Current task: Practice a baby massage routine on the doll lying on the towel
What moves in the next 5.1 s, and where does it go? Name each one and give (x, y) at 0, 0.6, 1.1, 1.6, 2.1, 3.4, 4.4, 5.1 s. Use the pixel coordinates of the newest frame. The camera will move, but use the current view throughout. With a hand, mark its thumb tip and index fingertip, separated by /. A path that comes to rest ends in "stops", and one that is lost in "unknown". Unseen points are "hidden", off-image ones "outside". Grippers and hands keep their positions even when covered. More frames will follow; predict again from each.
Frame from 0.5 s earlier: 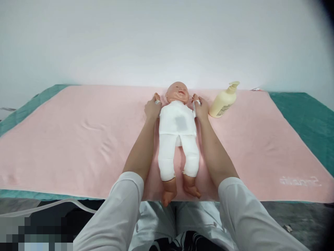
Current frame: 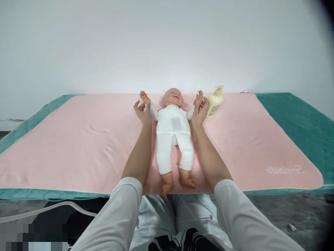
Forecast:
left hand: (147, 103)/(139, 99) (145, 122)/(132, 120) (151, 134)/(142, 128) (149, 131)/(139, 125) (144, 113)/(130, 109) (158, 108)/(157, 110) (150, 122)/(143, 123) (154, 136)/(149, 134)

